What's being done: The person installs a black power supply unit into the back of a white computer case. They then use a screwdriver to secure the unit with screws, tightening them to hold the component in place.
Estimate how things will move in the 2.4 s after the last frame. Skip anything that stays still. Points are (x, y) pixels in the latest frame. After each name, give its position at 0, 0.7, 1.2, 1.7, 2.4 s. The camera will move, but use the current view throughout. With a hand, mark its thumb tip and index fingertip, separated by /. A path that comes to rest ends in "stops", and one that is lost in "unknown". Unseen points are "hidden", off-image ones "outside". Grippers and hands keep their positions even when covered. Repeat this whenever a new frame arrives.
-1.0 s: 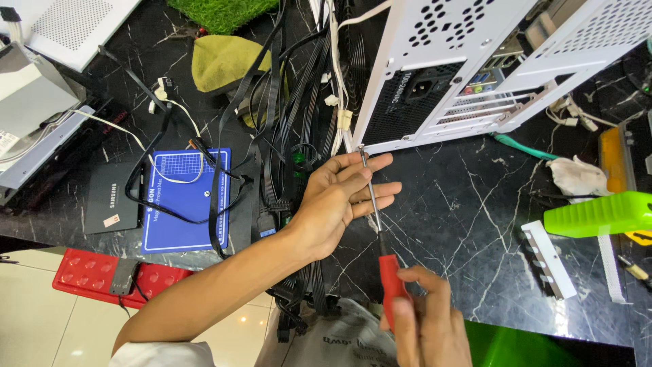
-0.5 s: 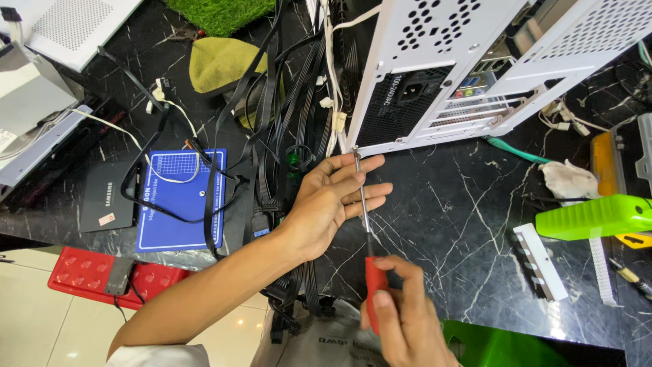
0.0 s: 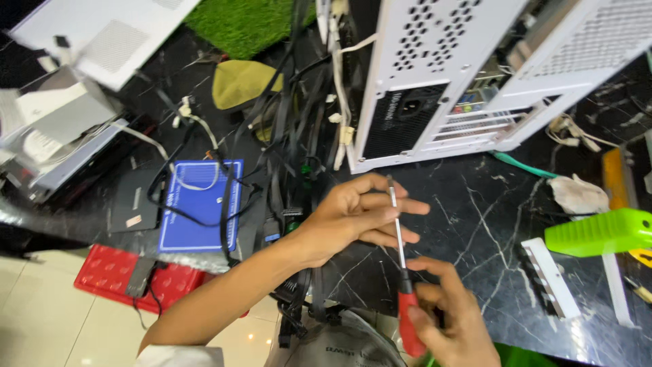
red-handled screwdriver: (406, 287) (375, 268) (325, 267) (358, 274) (467, 301)
small silver screw: hidden hidden hidden (251, 193) (417, 188)
left hand: (398, 215)/(401, 206) (196, 209)/(205, 201) (209, 199)/(211, 189) (245, 199)/(249, 181) (410, 188)/(413, 174)
right hand: (409, 307)/(406, 271) (377, 294)/(359, 281) (334, 289)/(315, 266) (362, 299)/(343, 272) (463, 323)/(458, 287)

